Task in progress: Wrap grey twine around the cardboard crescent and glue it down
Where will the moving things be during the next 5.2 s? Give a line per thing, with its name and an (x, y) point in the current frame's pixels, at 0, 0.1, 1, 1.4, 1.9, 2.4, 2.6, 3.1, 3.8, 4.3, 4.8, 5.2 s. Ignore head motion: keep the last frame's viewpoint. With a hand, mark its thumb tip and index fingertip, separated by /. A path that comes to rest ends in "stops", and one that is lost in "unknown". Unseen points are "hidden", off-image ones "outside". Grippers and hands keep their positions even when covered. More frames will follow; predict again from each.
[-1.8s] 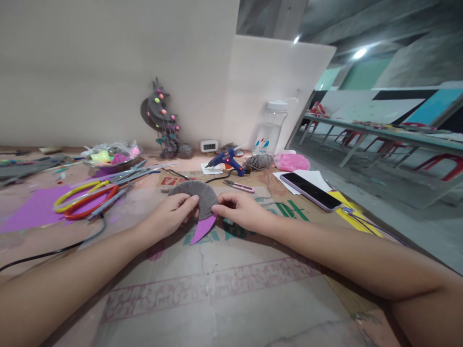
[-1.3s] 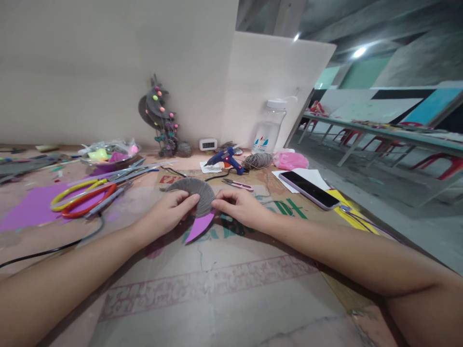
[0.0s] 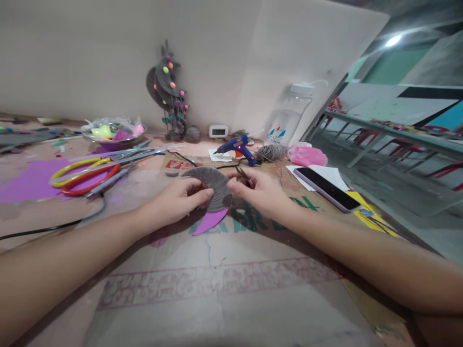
purple crescent wrapped in grey twine: (220, 187) (220, 187) (220, 200) stops
small thread snips: (245, 179) (243, 185) (238, 183) (231, 199) (231, 196) (229, 194) (228, 194) stops
right hand: (227, 183)/(224, 180) (224, 190)/(225, 195) (240, 183)/(226, 173) (231, 203)/(223, 192) (230, 204)/(222, 189) (231, 196)/(220, 186) (231, 196)/(221, 188) (229, 197)/(224, 192) (228, 200)/(225, 194) (229, 200)/(224, 195) (229, 201)/(225, 198) (229, 199)/(224, 193)

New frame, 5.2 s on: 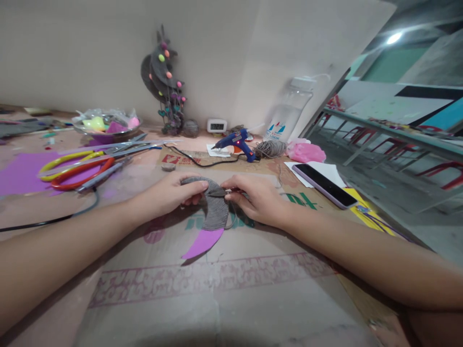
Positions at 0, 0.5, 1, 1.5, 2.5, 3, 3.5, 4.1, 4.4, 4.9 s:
purple crescent wrapped in grey twine: (216, 197) (214, 197) (217, 194) (218, 188) (216, 190) (214, 184) stops
small thread snips: (224, 192) (224, 193) (237, 185) (241, 187) (236, 185) (224, 194) (227, 194) (224, 193) (225, 193) (222, 194)
left hand: (209, 185)/(200, 198) (209, 185)/(200, 197) (210, 182)/(199, 196) (216, 196)/(203, 208) (212, 185)/(202, 199) (210, 180)/(203, 194) stops
right hand: (227, 195)/(222, 189) (228, 196)/(223, 191) (226, 192)/(225, 180) (222, 187)/(231, 199) (221, 188)/(224, 189) (229, 198)/(220, 186) (229, 198)/(226, 192) (231, 195)/(228, 190) (231, 196)/(227, 190) (230, 196)/(222, 190)

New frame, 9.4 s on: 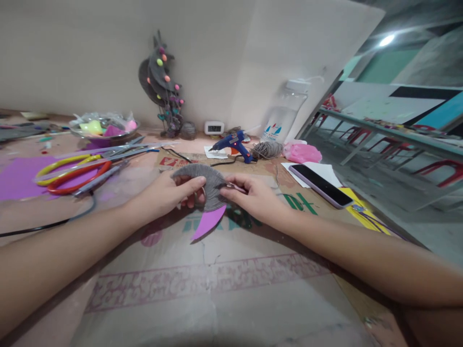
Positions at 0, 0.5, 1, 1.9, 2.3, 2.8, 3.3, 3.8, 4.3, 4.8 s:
small thread snips: (233, 187) (239, 178) (229, 188) (229, 190) (234, 183) (229, 191) stops
left hand: (207, 179)/(204, 192) (212, 193)/(202, 204) (212, 195)/(201, 206) (210, 195)/(195, 207) (208, 191)/(199, 201) (206, 189)/(192, 203) (206, 191)/(197, 203) stops
right hand: (221, 191)/(220, 190) (226, 184)/(234, 194) (218, 195)/(218, 199) (217, 195)/(215, 200) (236, 188)/(226, 178) (231, 193)/(225, 186) stops

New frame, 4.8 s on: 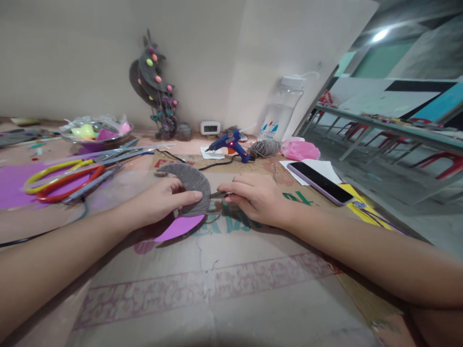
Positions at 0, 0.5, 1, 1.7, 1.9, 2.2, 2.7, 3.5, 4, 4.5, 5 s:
right hand: (228, 196)/(220, 191) (228, 197)/(220, 189) (226, 200)/(219, 191) (228, 195)/(220, 186) (227, 198)/(219, 187) (227, 198)/(219, 189) (228, 193)/(220, 186) (228, 195)/(221, 188) (225, 193)/(221, 184) (211, 200)/(217, 208) (212, 199)/(215, 206)

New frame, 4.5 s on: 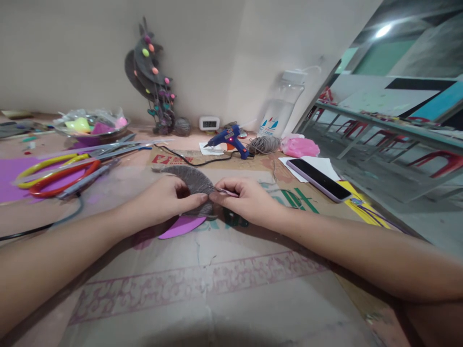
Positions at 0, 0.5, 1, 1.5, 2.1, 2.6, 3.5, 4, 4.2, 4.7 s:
right hand: (209, 195)/(215, 203) (210, 195)/(213, 202) (213, 195)/(214, 202) (211, 196)/(215, 202) (218, 191)/(212, 191) (230, 190)/(220, 179) (228, 194)/(219, 185) stops

